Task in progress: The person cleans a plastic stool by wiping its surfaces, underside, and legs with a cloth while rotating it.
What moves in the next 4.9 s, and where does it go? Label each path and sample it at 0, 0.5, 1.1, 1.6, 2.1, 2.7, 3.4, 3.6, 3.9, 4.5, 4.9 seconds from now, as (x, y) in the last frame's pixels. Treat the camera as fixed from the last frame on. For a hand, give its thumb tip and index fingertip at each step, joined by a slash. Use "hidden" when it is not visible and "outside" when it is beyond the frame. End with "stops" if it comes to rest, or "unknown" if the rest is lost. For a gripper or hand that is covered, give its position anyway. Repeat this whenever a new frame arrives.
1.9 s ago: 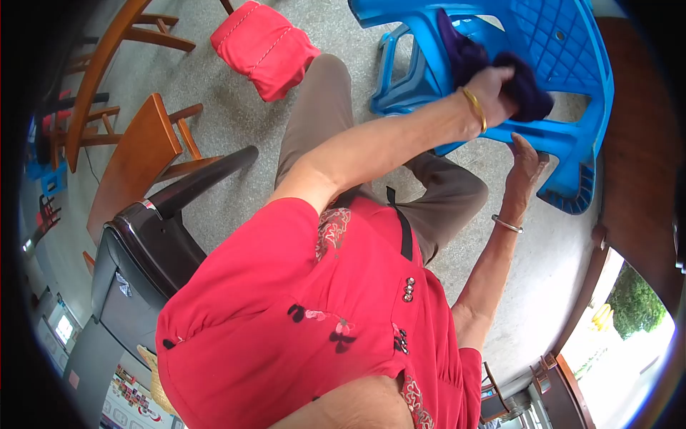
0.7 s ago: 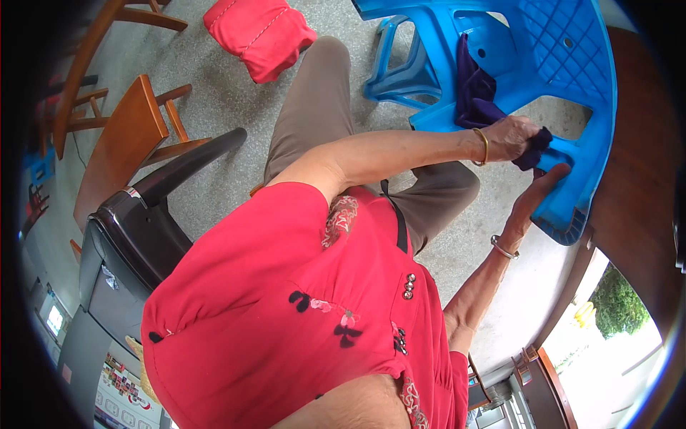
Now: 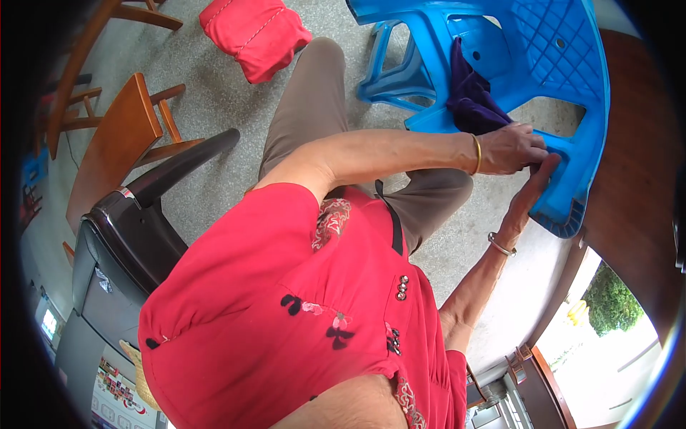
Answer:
blue plastic armchair: (512, 73) (513, 72) (512, 61) (512, 60) (511, 56) (514, 59) (528, 68) (530, 64) stops
purple cloth: (474, 103) (467, 92) (472, 95) (477, 101) (473, 101) (488, 110) (489, 116) (473, 102) (481, 101) (483, 106) (487, 106)
left hand: (530, 165)/(543, 162) (481, 140)/(482, 138) (537, 125)/(533, 120) (526, 152)/(531, 145) (524, 150)/(527, 145) (558, 181)/(577, 176) (550, 196)/(564, 194) (552, 159)/(562, 157) (571, 146)/(577, 148) (561, 159)/(565, 158) (573, 167)/(586, 165)
right hand: (550, 157)/(548, 153) (590, 204)/(609, 203) (556, 205)/(589, 158) (553, 222)/(588, 173) (553, 229)/(585, 180) (569, 203)/(597, 180) (569, 209)/(592, 188) (567, 200)/(594, 182) (581, 198)/(600, 174) (583, 194)/(603, 173) (581, 202)/(602, 177)

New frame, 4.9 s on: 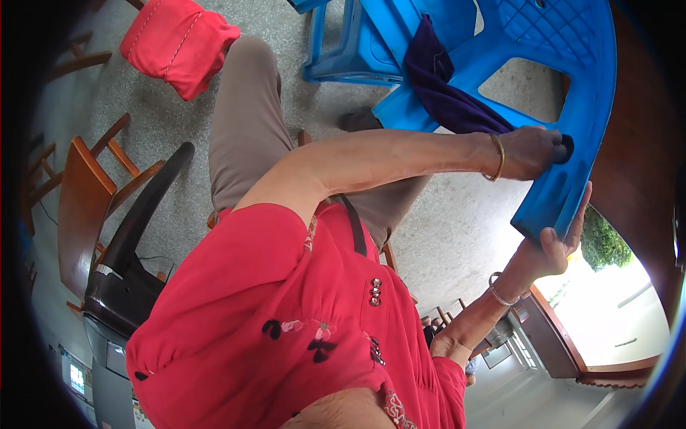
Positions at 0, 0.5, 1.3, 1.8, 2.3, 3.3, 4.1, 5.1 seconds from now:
blue plastic armchair: (499, 43) (503, 47) (504, 53) (509, 57) (521, 67) (514, 76) (529, 91) (517, 51)
purple cloth: (442, 91) (436, 84) (432, 107) (427, 87) (448, 106) (432, 105) (430, 86) (422, 67)
left hand: (548, 162)/(565, 158) (542, 140)/(551, 144) (510, 172)/(528, 162) (476, 130)/(475, 126) (533, 176)/(543, 165) (528, 183)/(531, 172) (466, 131)/(462, 127) (455, 124)/(452, 117)
right hand: (552, 228)/(584, 183) (542, 233)/(580, 185) (553, 232)/(584, 186) (558, 227)/(590, 174) (558, 227)/(590, 175) (571, 225)/(590, 170) (577, 240)/(598, 189) (632, 154)/(640, 140)

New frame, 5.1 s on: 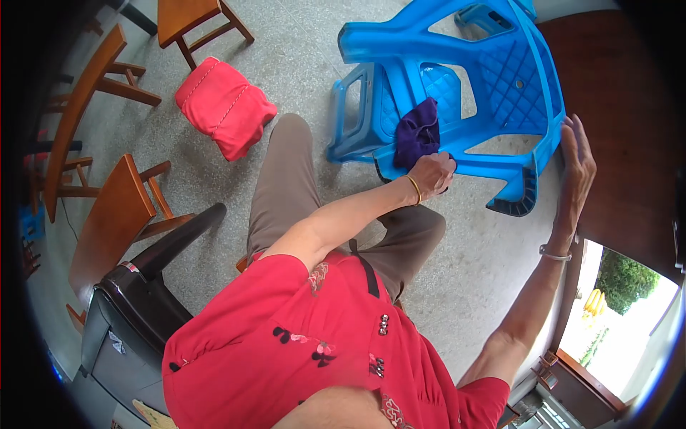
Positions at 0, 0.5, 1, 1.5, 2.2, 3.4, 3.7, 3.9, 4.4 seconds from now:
blue plastic armchair: (477, 102) (468, 95) (434, 98) (424, 93) (423, 92) (445, 73) (422, 82) (427, 102) (415, 93)
purple cloth: (418, 134) (406, 131) (375, 128) (362, 107) (375, 128) (393, 116) (345, 124) (340, 136) (318, 144)
left hand: (448, 177)/(445, 171) (433, 171)/(433, 167) (403, 169)/(395, 158) (401, 144)/(408, 129) (395, 173)/(399, 164) (441, 141)/(437, 141) (380, 153)/(382, 153) (361, 158)/(362, 159) (365, 163)/(368, 164)
right hand: (571, 130)/(585, 123) (531, 91)/(541, 59) (486, 53)/(501, 33) (476, 52)/(505, 37) (478, 70)/(505, 43) (489, 75)/(509, 41) (471, 48)/(477, 12) (488, 60)/(507, 36) (466, 53)/(474, 14)

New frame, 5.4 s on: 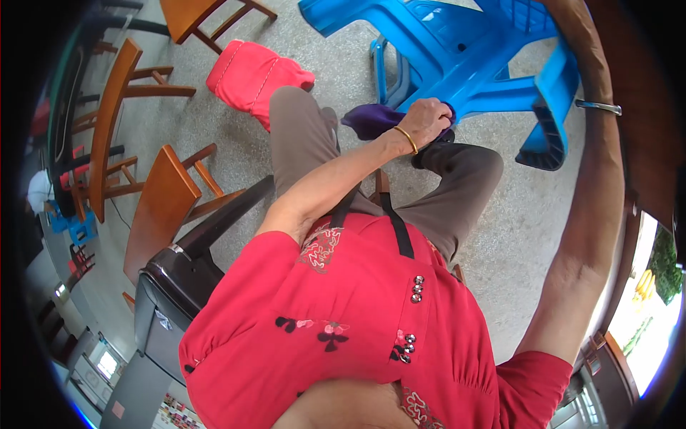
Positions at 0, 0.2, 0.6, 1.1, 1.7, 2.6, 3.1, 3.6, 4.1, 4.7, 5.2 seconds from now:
blue plastic armchair: (477, 51) (486, 56) (491, 67) (481, 57) (469, 49) (481, 52) (480, 60) (496, 65) (477, 62) (464, 59) (469, 57)
purple cloth: (381, 118) (404, 119) (411, 114) (406, 119) (444, 122) (422, 114) (413, 120) (415, 117) (419, 137) (376, 150) (380, 143)
left hand: (449, 121)/(450, 117) (457, 116)/(454, 115) (463, 111)/(460, 111) (446, 125)/(444, 126) (467, 105)/(470, 100) (475, 103)/(472, 100) (415, 101)/(417, 98) (455, 127)/(458, 129) (414, 149)/(417, 146) (424, 148)/(422, 143) (373, 123)/(372, 120)

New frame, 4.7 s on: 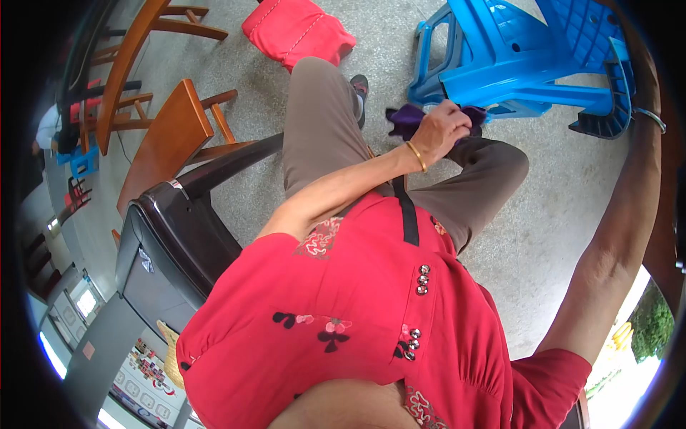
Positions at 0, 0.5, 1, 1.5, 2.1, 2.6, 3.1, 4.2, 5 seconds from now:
blue plastic armchair: (531, 54) (538, 52) (574, 57) (581, 40) (582, 49) (578, 36) stops
purple cloth: (416, 120) (417, 117) (458, 12) (461, 59) (458, 59) (448, 56) (452, 62) (443, 61) (440, 74)
left hand: (466, 130)/(465, 125) (416, 94)/(415, 92) outside (526, 65)/(526, 65) (507, 80)/(505, 79) (496, 77)/(495, 78) (471, 34)/(472, 34) (474, 78)/(473, 76) (477, 100)/(476, 99)

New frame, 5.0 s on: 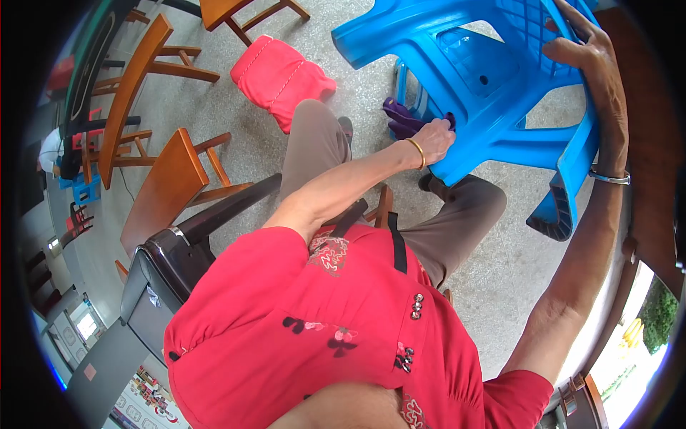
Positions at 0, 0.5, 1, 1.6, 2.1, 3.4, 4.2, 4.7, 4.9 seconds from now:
blue plastic armchair: (506, 86) (486, 97) (492, 95) (498, 86) (497, 91) (462, 83) (455, 86) (462, 91) (462, 86)
purple cloth: (407, 120) (415, 145) (400, 127) (413, 150) (411, 130) (407, 96) (376, 120) (405, 99) (382, 66)
left hand: (444, 142)/(443, 141) (414, 165)/(422, 159) (458, 132)/(461, 129) (427, 124)/(435, 128) (398, 109)/(413, 109) (411, 92)/(414, 98) (383, 115)/(387, 122) (409, 89)/(398, 96) (394, 63)/(385, 67)
right hand: (543, 25)/outside (556, 44)/(545, 3) (557, 49)/(555, 7) (558, 52)/(556, 1) (557, 50)/(555, 2) (507, 20)/outside (500, 29)/outside (511, 53)/(527, 11) (506, 47)/outside

